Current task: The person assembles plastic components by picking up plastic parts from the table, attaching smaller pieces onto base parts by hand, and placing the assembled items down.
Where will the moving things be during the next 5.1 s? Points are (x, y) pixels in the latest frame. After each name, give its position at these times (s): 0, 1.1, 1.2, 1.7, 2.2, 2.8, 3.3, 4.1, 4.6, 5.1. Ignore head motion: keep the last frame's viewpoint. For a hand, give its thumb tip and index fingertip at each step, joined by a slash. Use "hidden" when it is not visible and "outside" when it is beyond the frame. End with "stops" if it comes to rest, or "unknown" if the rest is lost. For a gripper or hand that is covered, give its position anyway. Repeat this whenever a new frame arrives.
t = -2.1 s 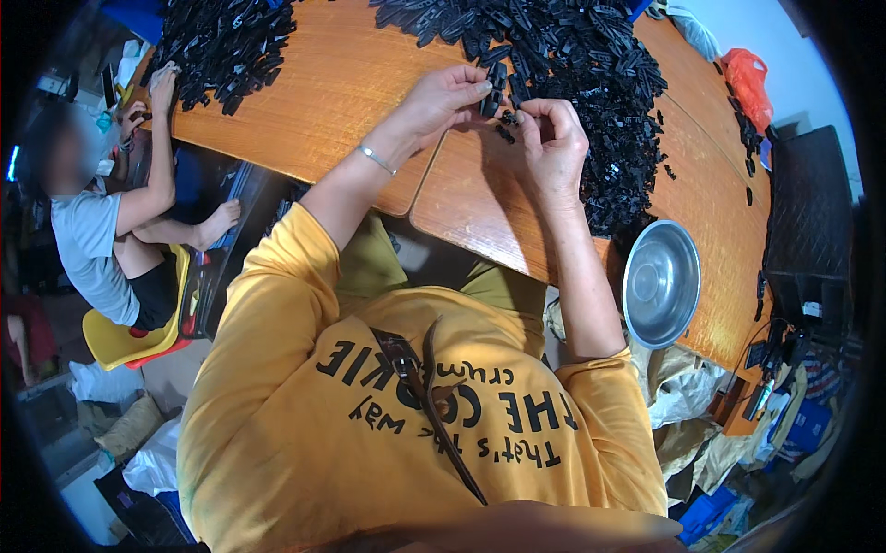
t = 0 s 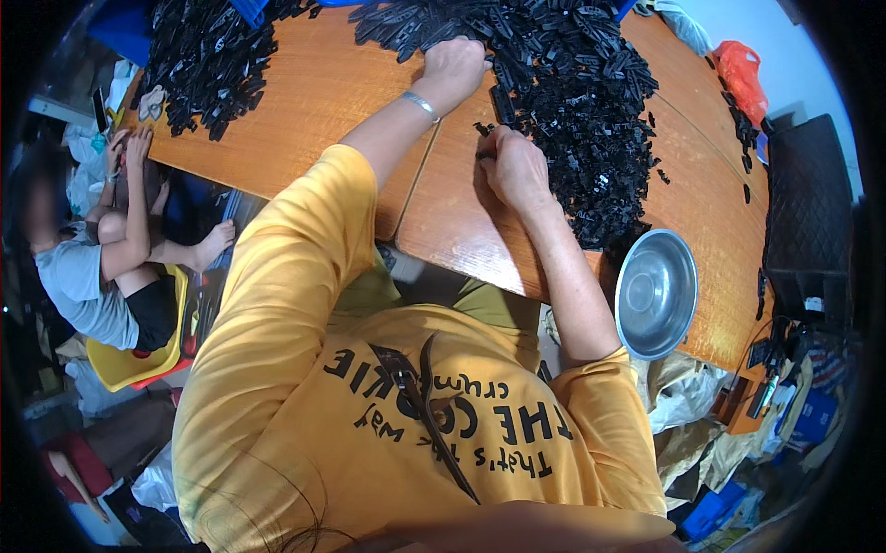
black plastic clip base: hidden (458, 115) (461, 117) (460, 116) (454, 120) (449, 151) (422, 175) hidden hidden hidden
black plastic clip base: hidden hidden hidden hidden hidden hidden hidden hidden (496, 84) (471, 108)
small black plastic insert: (483, 130) (475, 125) (473, 123) (469, 123) (460, 126) (456, 149) hidden hidden hidden hidden
small black plastic insert: hidden hidden hidden hidden hidden hidden hidden hidden (490, 156) (481, 115)
left hand: (488, 66)/(472, 57) (451, 114)/(465, 107) (452, 116)/(467, 105) (457, 122)/(470, 102) (434, 103)/(459, 102) (452, 132)/(463, 140) (423, 181)/(432, 161) (439, 119)/(445, 109) (490, 93)/(500, 81) (468, 117)/(479, 93)
right hand: (492, 159)/(490, 151) (476, 136)/(489, 135) (474, 131)/(486, 131) (474, 128)/(483, 127) (474, 137)/(478, 132) (476, 158)/(474, 151) (419, 187)/(436, 179) (483, 145)/(492, 139) (493, 168)/(495, 158) (485, 120)/(495, 119)

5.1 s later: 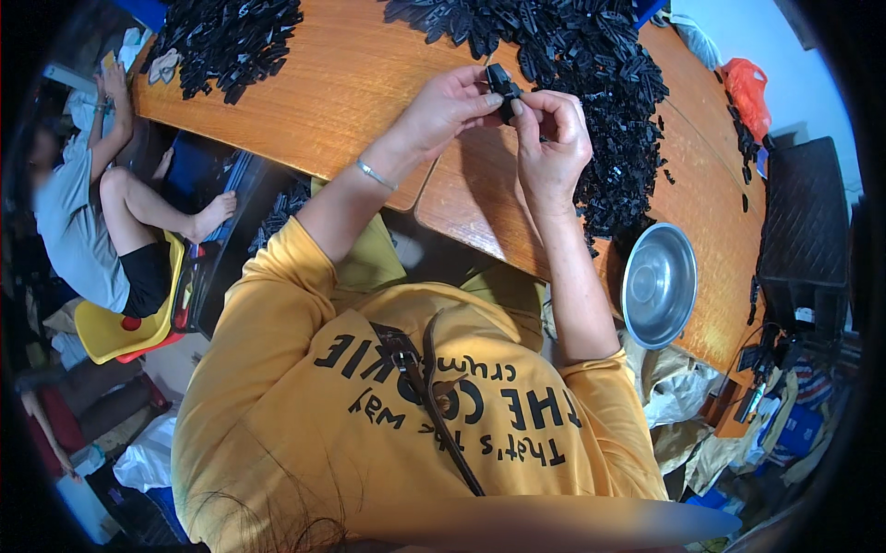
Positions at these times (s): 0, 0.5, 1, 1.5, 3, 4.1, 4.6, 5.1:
black plastic clip base: (501, 90) (491, 93) (360, 160) hidden hidden hidden hidden hidden
black plastic clip base: hidden hidden hidden hidden (476, 89) (464, 126) hidden hidden
left hand: (499, 98)/(509, 78) (494, 108)/(500, 84) (364, 158)/(370, 151) (434, 68)/(435, 52) (467, 86)/(480, 74) (467, 134)/(479, 117) (301, 200)/(309, 187) (531, 60)/(552, 54)
right hand: (515, 102)/(526, 101) (497, 119)/(509, 117) (420, 169)/(439, 167) (517, 120)/(522, 115) (493, 102)/(501, 100) (477, 138)/(487, 124) (483, 141)/(493, 130) (524, 124)/(528, 120)

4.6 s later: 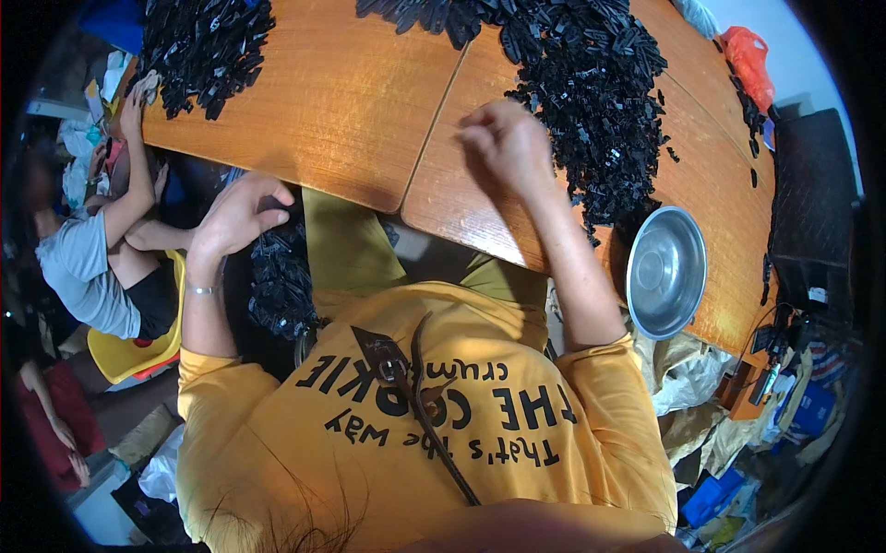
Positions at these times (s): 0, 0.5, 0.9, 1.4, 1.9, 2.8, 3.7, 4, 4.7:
black plastic clip base: hidden hidden hidden (426, 66) (441, 77) (436, 90) (443, 135) (425, 157) hidden
black plastic clip base: hidden hidden (479, 79) (448, 94) stops
black plastic clip base: hidden hidden (490, 74) (472, 75) stops
small black plastic insert: hidden hidden hidden (474, 95) (456, 86) (454, 94) hidden hidden hidden
left hand: (286, 213)/(292, 199) (513, 42)/(534, 33) (469, 64)/(490, 55) (433, 77)/(434, 60) (442, 90)/(445, 62) (415, 68)/(448, 70) (439, 134)/(446, 127) (424, 168)/(436, 139) (418, 114)/(416, 94)
right hand: (467, 133)/(477, 120) (511, 110)/(515, 106) (501, 121)/(500, 118) (480, 107)/(487, 97) (465, 95)/(475, 87) (469, 104)/(475, 98) (454, 145)/(460, 124) (429, 172)/(444, 155) (507, 122)/(503, 113)

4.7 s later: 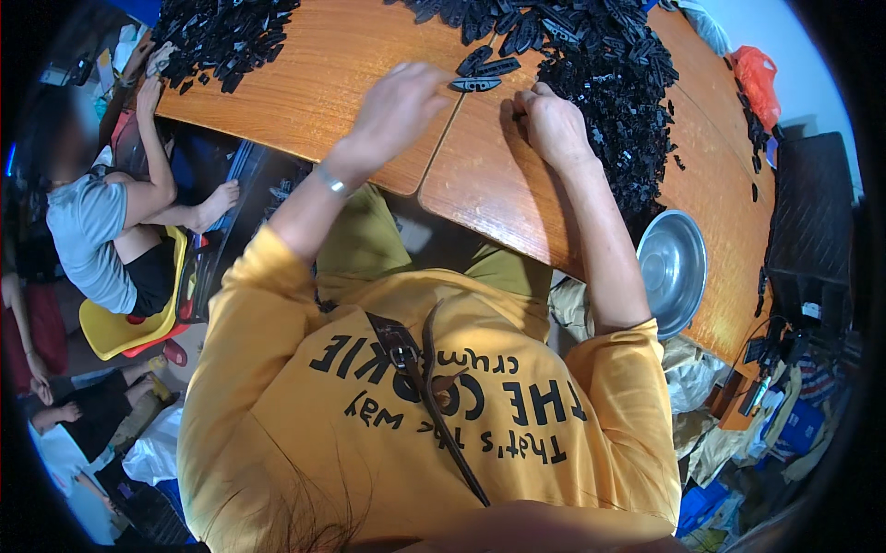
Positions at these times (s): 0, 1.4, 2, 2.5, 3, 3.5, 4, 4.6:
black plastic clip base: (498, 68) (498, 68) (498, 68) (498, 68) (508, 72) (513, 85) (510, 92) (497, 114)
small black plastic insert: hidden hidden hidden hidden (537, 105) (532, 87) (520, 96) (505, 112)
left hand: (444, 100)/(444, 81) (481, 111)/(493, 88) (305, 191)/(313, 173) (490, 73)/(488, 57) (501, 76)/(500, 65) (503, 82)/(516, 72) (495, 80)/(515, 74) (498, 91)/(511, 102)
right hand: (527, 117)/(524, 108) (484, 117)/(498, 113) (542, 142)/(546, 134) (552, 136)/(558, 126) (534, 116)/(549, 113) (533, 100)/(544, 97) (532, 109)/(537, 103) (529, 123)/(527, 116)

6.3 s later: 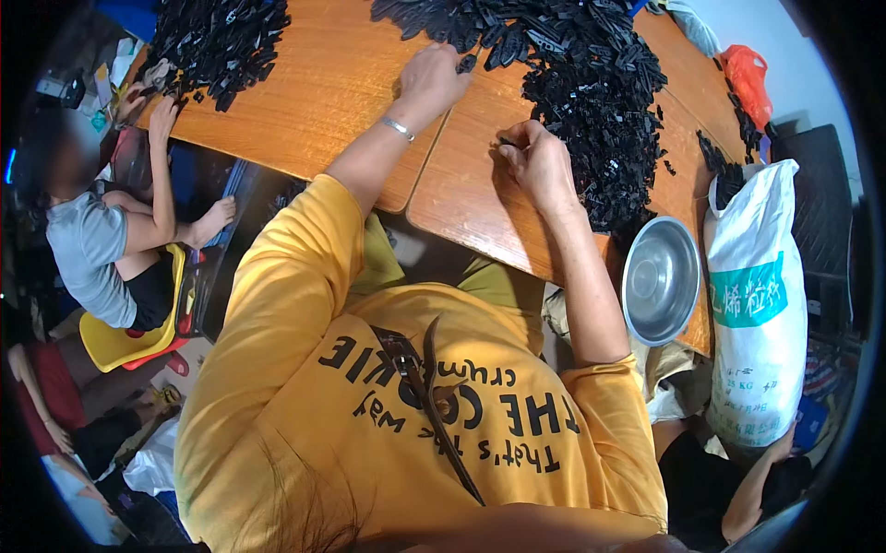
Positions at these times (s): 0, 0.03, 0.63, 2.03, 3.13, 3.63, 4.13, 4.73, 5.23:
black plastic clip base: (465, 64) (469, 70) (477, 97) (307, 209) hidden hidden hidden hidden hidden
black plastic clip base: hidden hidden hidden hidden (450, 72) (460, 87) (476, 109) (470, 111) (464, 113)
small black plastic insert: (498, 141) (495, 140) (494, 98) hidden hidden hidden hidden hidden hidden
small black plastic insert: hidden hidden hidden hidden (500, 144) (497, 134) (489, 107) (481, 117) hidden
left hand: (464, 76)/(453, 64) (462, 77)/(452, 65) (484, 108)/(485, 81) (300, 213)/(308, 197) (444, 77)/(437, 66) (455, 96)/(451, 95) (467, 117)/(479, 90) (470, 127)/(474, 90) (467, 131)/(473, 101)
right hand: (506, 148)/(515, 143) (500, 151)/(509, 146) (498, 109)/(512, 106) (472, 193)/(487, 174) (513, 150)/(515, 138) (506, 146)/(509, 131) (498, 115)/(503, 110) (487, 127)/(494, 124) (478, 134)/(488, 131)

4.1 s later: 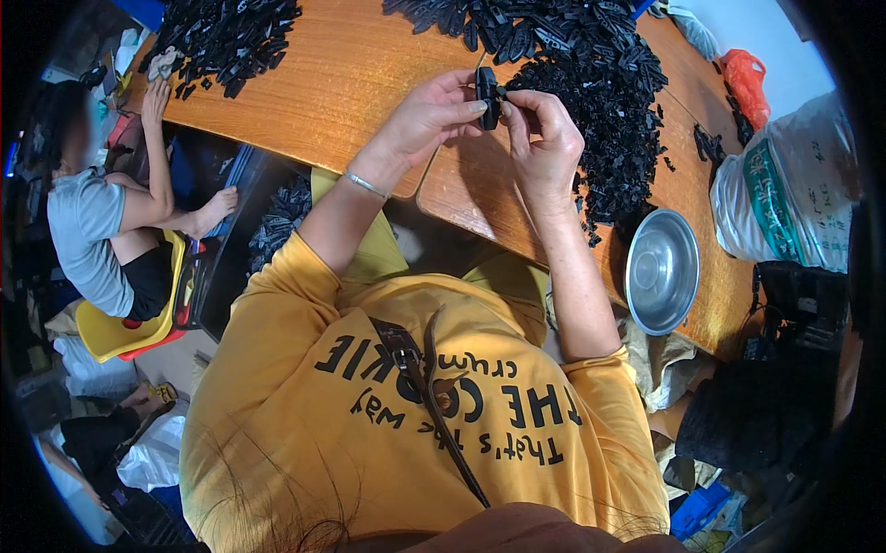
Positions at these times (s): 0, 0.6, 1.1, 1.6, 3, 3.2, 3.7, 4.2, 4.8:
black plastic clip base: (487, 98) (482, 100) (477, 101) (363, 163) hidden hidden hidden hidden hidden
black plastic clip base: hidden hidden hidden hidden (474, 77) (478, 80) (473, 82) (457, 107) (449, 123)
small black plastic insert: hidden hidden hidden hidden (496, 88) (492, 83) (493, 84) (466, 105) (458, 124)
left hand: (479, 105)/(491, 80) (482, 114)/(486, 81) (479, 119)/(485, 90) (365, 161)/(374, 143) (458, 71)/(460, 67) (463, 77)/(466, 68) (463, 76)/(467, 65) (458, 77)/(475, 90) (457, 132)/(468, 115)
right hand: (510, 104)/(515, 98) (499, 115)/(505, 112) (489, 122)/(499, 119) (419, 171)/(432, 160) (497, 96)/(505, 95) (495, 91)/(506, 90) (496, 95)/(508, 97) (485, 115)/(486, 107) (476, 136)/(474, 128)

